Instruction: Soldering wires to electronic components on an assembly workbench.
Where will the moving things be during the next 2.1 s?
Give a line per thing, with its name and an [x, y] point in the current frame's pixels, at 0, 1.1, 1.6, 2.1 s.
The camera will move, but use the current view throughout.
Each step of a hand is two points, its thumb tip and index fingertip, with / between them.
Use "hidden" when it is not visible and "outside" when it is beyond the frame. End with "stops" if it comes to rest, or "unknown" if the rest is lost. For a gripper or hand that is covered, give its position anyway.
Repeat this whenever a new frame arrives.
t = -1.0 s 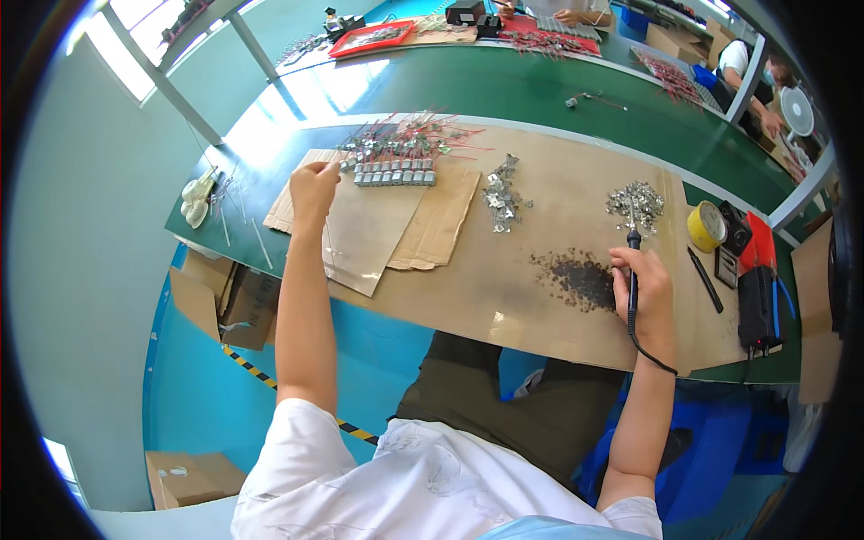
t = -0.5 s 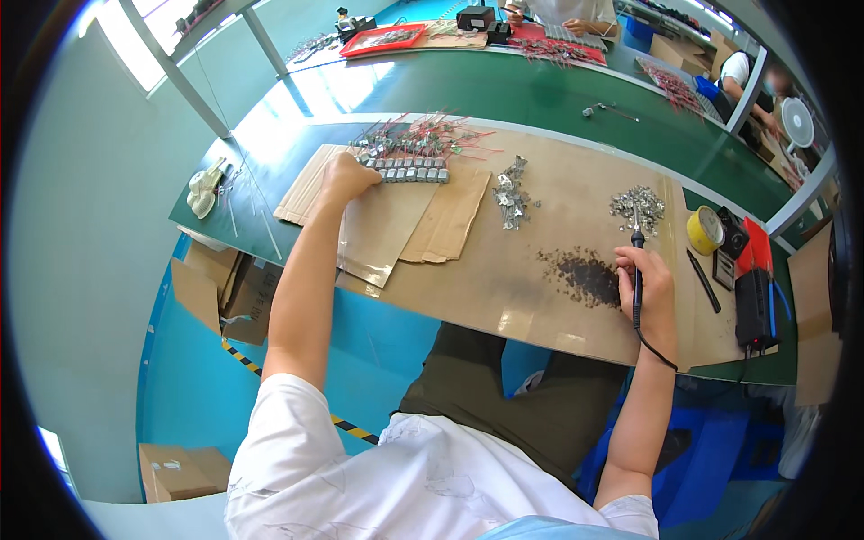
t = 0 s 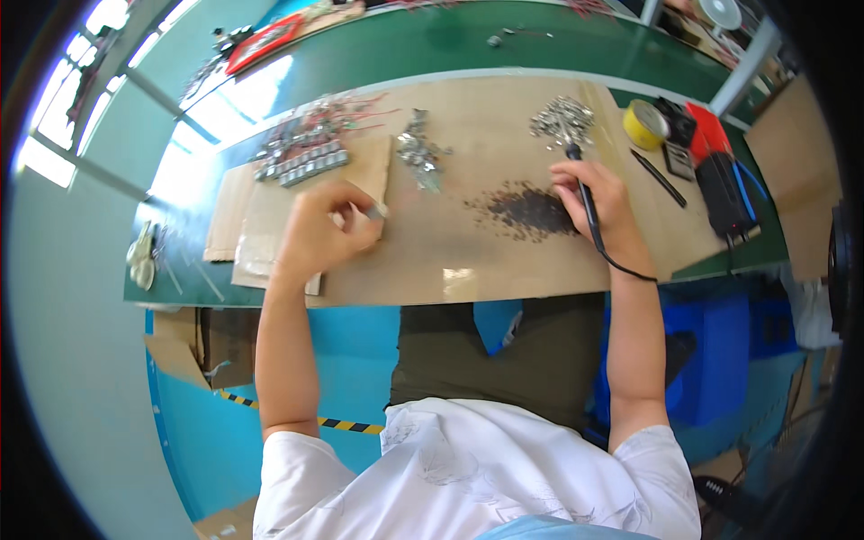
black soldering iron: [585, 192] [616, 208] [619, 230] [618, 230]
small metal motor with red wires and green circuit board: [377, 212] [463, 255] stops
left hand: [375, 222]/[368, 209] [523, 173]/[514, 171] [521, 190]/[516, 186] [522, 193]/[516, 189]
right hand: [566, 187]/[560, 169] [595, 199]/[603, 168] [599, 217]/[597, 207] [592, 215]/[593, 207]

